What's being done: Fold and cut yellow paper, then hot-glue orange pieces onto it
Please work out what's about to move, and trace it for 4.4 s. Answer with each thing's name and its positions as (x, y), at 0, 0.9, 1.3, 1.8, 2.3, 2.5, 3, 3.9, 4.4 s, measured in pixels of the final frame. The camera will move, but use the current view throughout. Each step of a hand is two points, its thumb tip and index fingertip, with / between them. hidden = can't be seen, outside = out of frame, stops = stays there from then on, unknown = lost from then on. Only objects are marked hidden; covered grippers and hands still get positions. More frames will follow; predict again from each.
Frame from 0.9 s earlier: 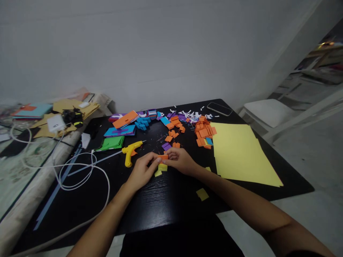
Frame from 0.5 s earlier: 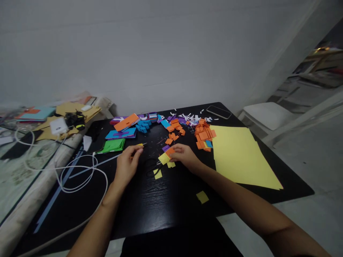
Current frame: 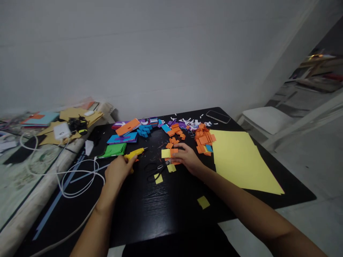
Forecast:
yellow hot glue gun: (133, 154) (134, 148) (145, 155) (147, 158) (148, 159) (149, 159) (148, 158) (150, 160) (152, 160)
left hand: (137, 156)/(128, 165) (143, 155)/(139, 155) (152, 161)/(151, 159) (151, 163)/(151, 162) (153, 164)/(155, 159) (153, 164)/(155, 159) (153, 162)/(153, 159) (154, 165)/(154, 161) (155, 165)/(157, 160)
right hand: (171, 154)/(175, 147) (171, 154)/(170, 154) (169, 157)/(173, 154) (169, 158)/(170, 156) (169, 159)/(171, 152) (169, 160)/(170, 152) (171, 157)/(172, 151) stops

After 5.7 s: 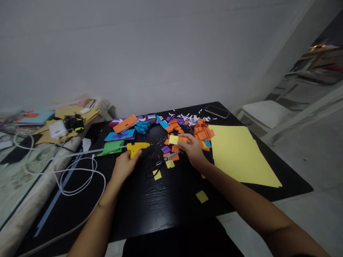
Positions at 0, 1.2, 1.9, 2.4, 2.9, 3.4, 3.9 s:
small yellow paper strip with orange piece: (178, 140) (188, 131) (165, 159) stops
small orange paper piece: (170, 129) hidden (152, 155) (157, 161) stops
left hand: (141, 151)/(135, 160) (170, 127)/(170, 128) (148, 156)/(152, 153) (158, 163)/(157, 157) (160, 163)/(157, 156) (161, 168)/(162, 154) (160, 167)/(160, 157)
right hand: (178, 142)/(179, 136) (188, 133)/(189, 127) (164, 161)/(164, 155) stops

